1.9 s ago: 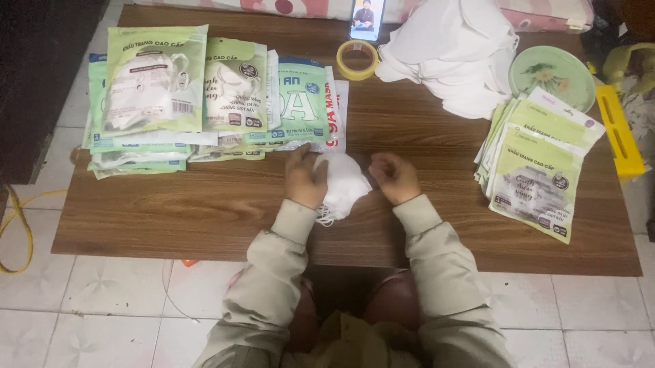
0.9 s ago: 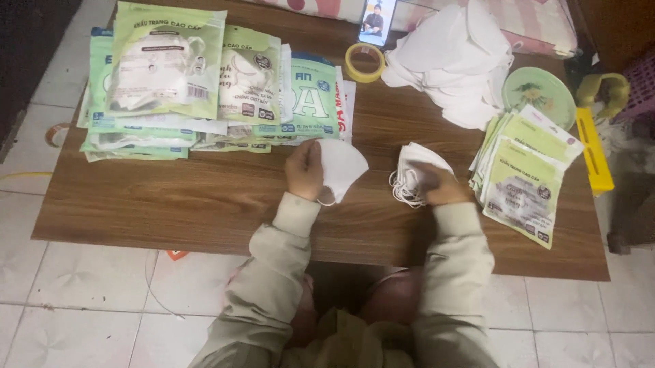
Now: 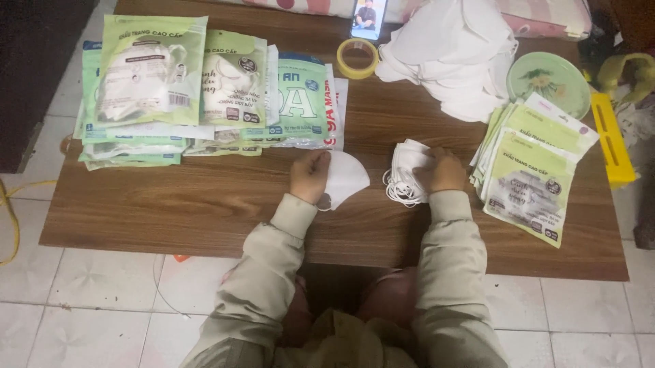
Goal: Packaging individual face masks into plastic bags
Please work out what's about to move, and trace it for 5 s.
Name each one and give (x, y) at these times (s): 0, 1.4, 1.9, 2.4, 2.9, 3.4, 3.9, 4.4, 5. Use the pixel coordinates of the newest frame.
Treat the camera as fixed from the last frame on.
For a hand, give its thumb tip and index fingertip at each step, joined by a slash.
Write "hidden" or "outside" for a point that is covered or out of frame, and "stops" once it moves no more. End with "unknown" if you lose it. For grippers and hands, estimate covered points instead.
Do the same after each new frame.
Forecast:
stack of white face masks: (411, 171) (428, 166) stops
white face mask bundle: (343, 178) (352, 187) (353, 181) (354, 178) (352, 179) (350, 177) (352, 185) (355, 187) (355, 189)
white folded face mask: (412, 164) (362, 188) hidden hidden hidden hidden hidden hidden hidden
white folded face mask: hidden hidden hidden hidden (414, 164) (415, 165) (369, 188) hidden hidden
left hand: (326, 156)/(330, 154) (338, 159)/(344, 158) (335, 160)/(340, 156) (333, 161)/(335, 146) (336, 164)/(343, 155) (340, 170)/(343, 152) (341, 159)/(345, 159) (344, 166)/(343, 166) (341, 162)/(340, 167)
right hand: (416, 172)/(428, 156) (366, 170)/(369, 169) (358, 164)/(370, 146) (411, 163)/(415, 154) (421, 174)/(429, 160) (422, 172)/(432, 161) (377, 175)/(380, 165) (408, 166)/(412, 155) (418, 174)/(431, 157)

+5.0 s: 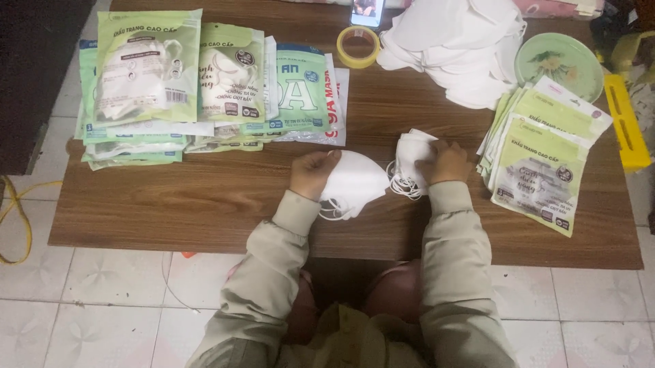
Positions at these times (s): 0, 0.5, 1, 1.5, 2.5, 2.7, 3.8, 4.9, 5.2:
white folded face mask: (414, 155) (412, 155) (386, 172) hidden hidden hidden hidden hidden hidden
right hand: (419, 165)/(432, 146) (420, 154)/(426, 146) (399, 153)/(400, 151) (373, 163)/(376, 165) (366, 162)/(370, 160) (363, 162)/(366, 160) (451, 187)/(455, 181) (415, 155)/(417, 141) (408, 172)/(417, 151)

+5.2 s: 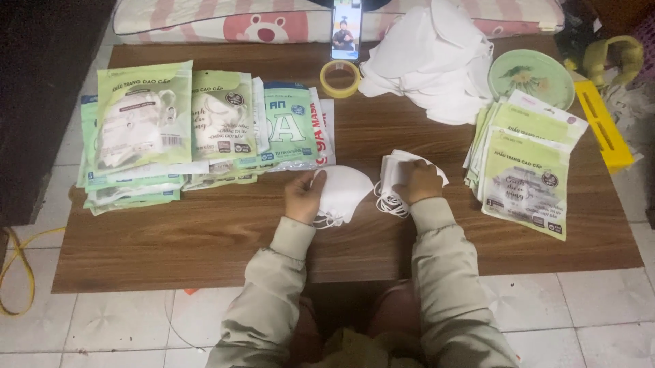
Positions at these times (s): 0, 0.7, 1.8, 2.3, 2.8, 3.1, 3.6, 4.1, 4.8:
white folded face mask: (402, 174) (394, 177) (350, 199) hidden hidden hidden hidden hidden hidden
white folded face mask: hidden hidden hidden hidden hidden (405, 172) (399, 173) (347, 198) hidden
left hand: (323, 174)/(326, 175) (323, 176)/(325, 175) (328, 181)/(330, 181) (336, 191)/(336, 173) (327, 187)/(333, 172) (326, 186)/(332, 171) (323, 182)/(329, 174) (326, 181)/(327, 182) (330, 180)/(327, 181)
right hand: (398, 187)/(405, 166) (406, 172)/(408, 166) (359, 179)/(362, 174) (353, 194)/(359, 181) (398, 177)/(424, 153) (399, 181)/(426, 161) (413, 164)/(419, 159) (368, 174)/(371, 167) (393, 181)/(410, 161)

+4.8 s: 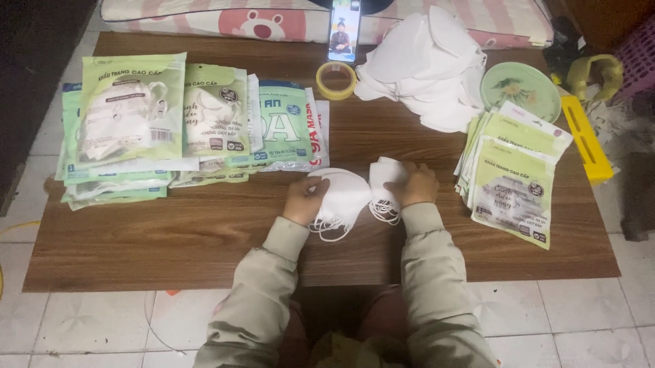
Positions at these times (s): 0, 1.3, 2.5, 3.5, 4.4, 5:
white face mask bundle: (340, 199) (337, 195) (327, 192) (347, 205) (344, 202) (341, 199)
white folded face mask: hidden (386, 179) (368, 198) (351, 206) hidden hidden
right hand: (388, 185)/(404, 166) (392, 178)/(400, 166) (380, 177)/(381, 170) (390, 183)/(405, 165) (398, 181)/(405, 168) (410, 165)/(416, 162)

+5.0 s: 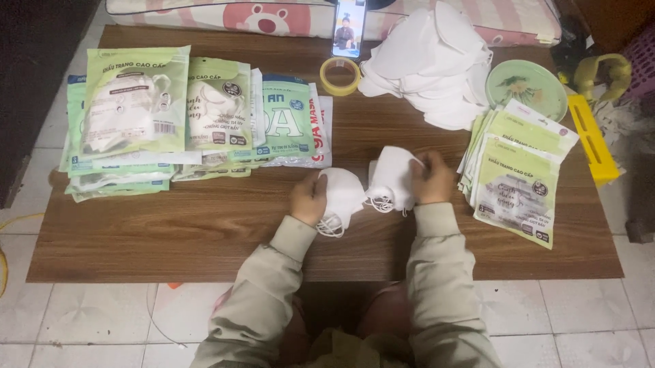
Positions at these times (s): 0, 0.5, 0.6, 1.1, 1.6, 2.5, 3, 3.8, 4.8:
white folded face mask: (394, 176) (352, 200) hidden hidden hidden hidden hidden hidden hidden
white folded face mask: hidden hidden hidden hidden (389, 177) (387, 178) (361, 196) (357, 193) hidden
left hand: (323, 175)/(326, 175) (329, 175)/(332, 177) (328, 175)/(333, 176) (313, 169)/(319, 166) (309, 169)/(314, 165) (315, 171)/(316, 168) (318, 169)/(320, 168) (326, 171)/(328, 170) (330, 175)/(323, 165)
right hand: (412, 164)/(417, 160) (362, 181)/(363, 175) (354, 182)/(357, 177) (391, 179)/(406, 161) (397, 182)/(408, 169) (398, 172)/(406, 164) (369, 177)/(372, 174) (379, 173)/(372, 174) (344, 181)/(363, 158)

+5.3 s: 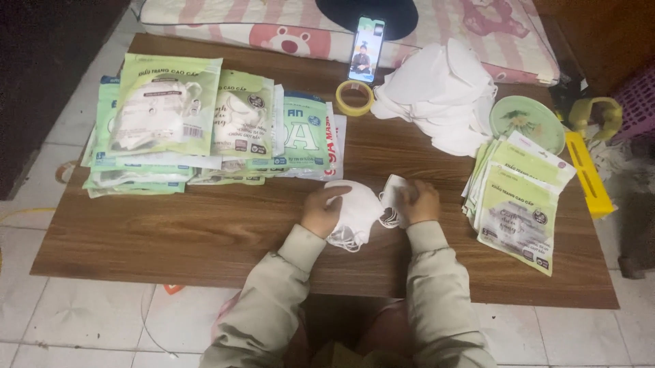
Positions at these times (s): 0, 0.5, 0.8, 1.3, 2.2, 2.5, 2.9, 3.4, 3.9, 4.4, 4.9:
white face mask bundle: (354, 212) (352, 212) (350, 212) (341, 211) (345, 210) (346, 214) (350, 214) (349, 214) (346, 217) (347, 227) (336, 208)
white folded face mask: hidden (396, 195) (396, 197) (389, 204) (352, 208) hidden hidden hidden hidden hidden hidden
white folded face mask: hidden hidden hidden hidden hidden hidden hidden hidden hidden (350, 238) (382, 200)
left hand: (340, 199)/(350, 190) (337, 200)/(347, 188) (337, 200)/(346, 188) (338, 187)/(334, 187) (327, 186)/(328, 185) (332, 190)/(332, 190) (329, 185)/(337, 188) (332, 189)/(336, 192) (335, 194)/(328, 195) (339, 197)/(334, 198) (320, 184)/(322, 186)
right hand: (401, 190)/(409, 183) (397, 201)/(416, 180) (408, 190)/(414, 185) (404, 188)/(408, 178) (373, 204)/(380, 196) (365, 202)/(369, 196) (375, 192)/(377, 188) (370, 195)/(372, 190) (351, 208)/(360, 188) (352, 211)/(354, 206) (391, 195)/(398, 185)

